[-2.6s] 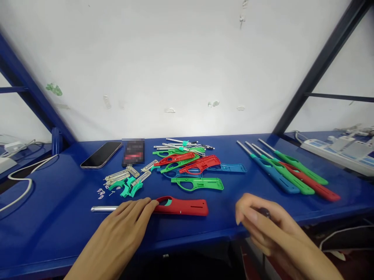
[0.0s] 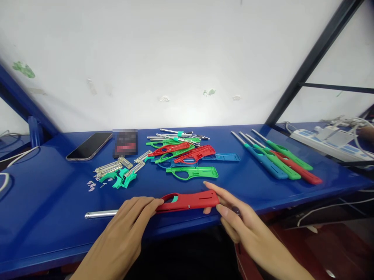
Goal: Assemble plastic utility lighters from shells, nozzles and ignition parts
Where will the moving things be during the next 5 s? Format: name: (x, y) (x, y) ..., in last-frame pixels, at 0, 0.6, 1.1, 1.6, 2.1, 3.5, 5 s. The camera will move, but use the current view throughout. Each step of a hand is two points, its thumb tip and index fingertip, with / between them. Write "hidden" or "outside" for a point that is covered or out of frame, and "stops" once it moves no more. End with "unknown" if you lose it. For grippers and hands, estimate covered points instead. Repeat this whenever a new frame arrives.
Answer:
red lighter top shell: (188, 201) (190, 201) (194, 200) (192, 200) (190, 202) (175, 196) (170, 176)
red lighter bottom shell: (188, 208) (190, 208) (192, 208) (189, 209) (188, 210) (176, 217) (171, 211)
teal plastic trigger: (175, 199) (176, 200) (177, 200) (175, 199) (173, 199) (162, 216) (141, 196)
metal nozzle with igniter: (102, 214) (104, 216) (101, 217) (95, 222) (98, 215) (70, 231) (70, 231)
small red-handled screwdriver: (235, 210) (237, 209) hidden hidden hidden (228, 211) (228, 213)
left hand: (128, 225)/(160, 204) (129, 226)/(164, 206) (134, 230)/(167, 205) (133, 229)/(163, 204) (133, 222)/(161, 204) (131, 200)/(152, 190) (141, 198)/(141, 191)
right hand: (216, 200)/(205, 185) (218, 196)/(206, 183) (217, 199)/(207, 185) (218, 199)/(209, 186) (217, 197)/(207, 190) (209, 199)/(200, 192) (208, 201)/(198, 199)

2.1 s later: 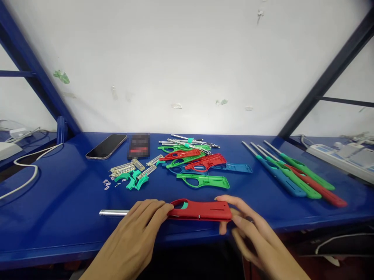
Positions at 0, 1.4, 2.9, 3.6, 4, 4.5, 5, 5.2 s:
red lighter top shell: (199, 210) (184, 203) (180, 182) stops
red lighter bottom shell: (199, 218) (187, 225) (181, 218) (189, 216) (189, 216) (186, 216) (188, 213) (185, 213)
teal plastic trigger: (184, 205) (174, 221) (153, 199) (148, 194) stops
metal nozzle with igniter: (115, 212) (91, 225) (91, 225) (102, 225) (105, 222) (107, 218) (107, 217) (103, 215)
small red-handled screwdriver: hidden (241, 225) (241, 227) (234, 229) (226, 226) (230, 221) (234, 218) (233, 218)
left hand: (145, 224)/(171, 209) (144, 202)/(165, 193) (154, 201)/(153, 193) (169, 220)/(174, 226) (168, 218)/(176, 227) (169, 219)/(174, 233) (169, 215)/(176, 220) (161, 207)/(167, 209)
right hand: (231, 208)/(217, 199) (221, 210)/(210, 201) (220, 212)/(208, 208) (213, 225)/(204, 215) (205, 220)/(204, 222) (211, 213)/(209, 224) (215, 209)/(213, 223) (214, 210)/(213, 223)

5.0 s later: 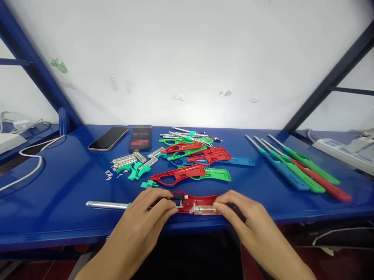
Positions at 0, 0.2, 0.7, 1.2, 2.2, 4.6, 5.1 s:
red lighter bottom shell: (188, 204) (186, 203) (184, 204) (184, 204) (206, 185) stops
metal nozzle with igniter: (109, 205) (104, 203) (134, 138) hidden hidden hidden hidden
clear fuel tank: (205, 209) (204, 211) (203, 212) (204, 209) (221, 191) hidden (149, 154)
small red-handled screwdriver: (235, 209) (233, 210) (234, 210) (234, 210) (255, 197) hidden hidden
left hand: (170, 205)/(177, 210) (161, 197)/(168, 199) (194, 133)/(191, 138) (199, 149)/(199, 150) (206, 188)/(215, 173) (153, 196)/(155, 209) (112, 170)/(116, 171)
right hand: (215, 200)/(214, 213) (214, 201)/(213, 214) (214, 202)/(213, 215) (216, 202)/(212, 212) (236, 187)/(231, 195) unknown

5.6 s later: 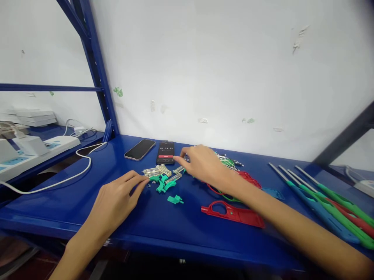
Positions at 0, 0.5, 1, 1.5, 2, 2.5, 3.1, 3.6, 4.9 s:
red lighter top shell: (230, 188) (230, 188) (230, 188) (230, 188) (230, 188) (230, 188) (230, 188) (229, 178) hidden
red lighter bottom shell: (233, 214) (233, 214) (233, 214) (233, 214) (233, 214) (233, 214) (233, 214) (231, 187) (229, 184)
small red-handled screwdriver: hidden (333, 201) (354, 204) (305, 191) (301, 187) (294, 189) stops
blue utility lighter: (324, 215) (324, 215) (324, 215) (324, 215) (324, 215) (329, 207) (300, 238) (274, 205) (270, 197)
green lighter shell: (245, 200) (245, 200) (245, 200) (245, 200) (245, 200) (245, 200) (245, 200) (250, 188) (258, 182)
red lighter shell: (247, 178) (247, 178) (247, 178) (247, 178) (247, 178) (247, 178) (247, 178) (242, 171) hidden
left hand: (146, 179)/(148, 180) (144, 183)/(136, 197) (147, 185)/(140, 192) (147, 187)/(136, 199) (146, 188)/(137, 198) (149, 187)/(137, 199) stops
right hand: (174, 158)/(183, 162) (286, 199)/(269, 190) (329, 214)/(316, 206) (299, 205)/(290, 204) (297, 209)/(280, 198) (306, 204)/(309, 198) (315, 247)/(294, 229) (285, 213)/(271, 203) (284, 206)/(271, 195)

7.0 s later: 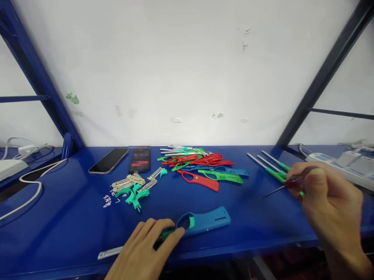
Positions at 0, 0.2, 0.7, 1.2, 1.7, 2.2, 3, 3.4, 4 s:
small red-handled screwdriver: (290, 183) (237, 191) (232, 185) (225, 184) (225, 186) (229, 183) (233, 182) (233, 183) (234, 185)
blue utility lighter: (198, 222) (190, 216) stops
left hand: (144, 248)/(180, 226) (140, 241)/(177, 221) (143, 237)/(179, 221) (146, 234)/(181, 218) (147, 233)/(181, 217) (147, 232)/(181, 217) (151, 233)/(177, 217) (149, 235)/(176, 218) (155, 233)/(177, 218)
right hand: (299, 168)/(283, 179) (247, 172)/(238, 185) (238, 170)/(231, 180) (227, 179)/(219, 170) (227, 179)/(220, 175) (234, 174)/(228, 168) (235, 173)/(238, 166) (234, 176)/(239, 173) (234, 175)/(242, 172)

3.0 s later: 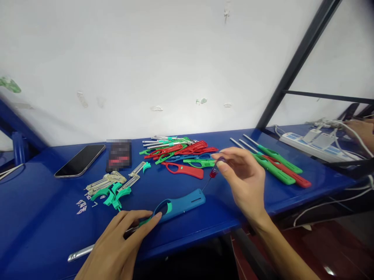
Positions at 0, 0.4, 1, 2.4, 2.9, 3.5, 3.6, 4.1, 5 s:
small red-handled screwdriver: (214, 171) (213, 172) (215, 173) (214, 175) (211, 173) (212, 182) (216, 184) stops
left hand: (136, 232)/(161, 212) (134, 234)/(160, 213) (139, 232)/(161, 213) (140, 231)/(159, 213) (131, 235)/(159, 215) (130, 238)/(160, 217) (129, 239)/(160, 218) (133, 236)/(160, 217) (137, 234)/(160, 214)
right hand: (216, 162)/(218, 156) (214, 166)/(218, 162) (214, 164)/(222, 160) (212, 175)/(222, 166) (215, 175)/(218, 161) (214, 184)/(218, 174) (210, 185)/(221, 179) (215, 183)/(226, 182) (219, 181)/(222, 169)

